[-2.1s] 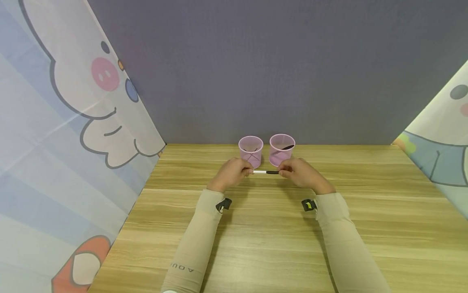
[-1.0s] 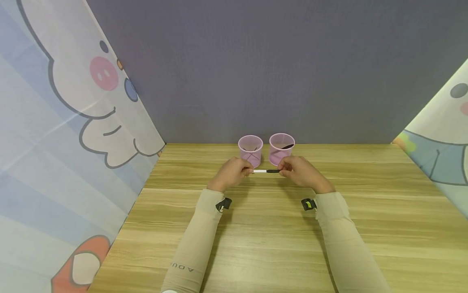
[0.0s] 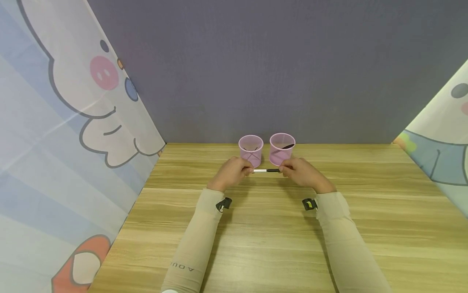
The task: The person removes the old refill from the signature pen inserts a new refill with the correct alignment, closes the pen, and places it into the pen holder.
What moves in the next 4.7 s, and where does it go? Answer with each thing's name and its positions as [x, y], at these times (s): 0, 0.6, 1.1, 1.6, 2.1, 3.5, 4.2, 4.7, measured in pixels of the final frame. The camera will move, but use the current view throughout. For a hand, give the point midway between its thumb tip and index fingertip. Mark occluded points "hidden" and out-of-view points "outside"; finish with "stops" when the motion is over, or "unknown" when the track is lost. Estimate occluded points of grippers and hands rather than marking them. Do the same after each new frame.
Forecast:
black pen grip section: [273, 170] [274, 170] [274, 170] [275, 169] [277, 168] [280, 166] stops
right hand: [283, 173] [283, 172] [284, 171] [284, 171] [286, 170] [290, 168] stops

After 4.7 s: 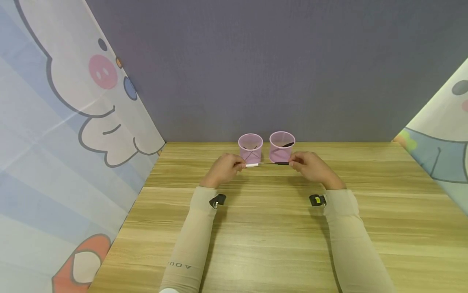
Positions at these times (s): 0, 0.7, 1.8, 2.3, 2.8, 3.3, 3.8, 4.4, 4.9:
white pen barrel: [250, 165] [253, 171] [257, 185] [257, 187] stops
left hand: [244, 168] [248, 173] [252, 189] [253, 191] [253, 192] [252, 181] [255, 167] [260, 169] [261, 170]

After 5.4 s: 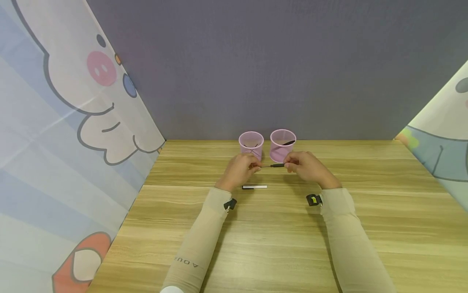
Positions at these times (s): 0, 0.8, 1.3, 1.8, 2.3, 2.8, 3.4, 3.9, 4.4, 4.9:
thin pen refill: [265, 167] [265, 166] [265, 166] [264, 165] [263, 165] [263, 164] [262, 163] [261, 163] [259, 162] [256, 169]
left hand: [261, 169] [259, 169] [258, 168] [256, 167] [254, 166] [253, 166] [252, 166] [252, 165] [250, 165] [246, 171]

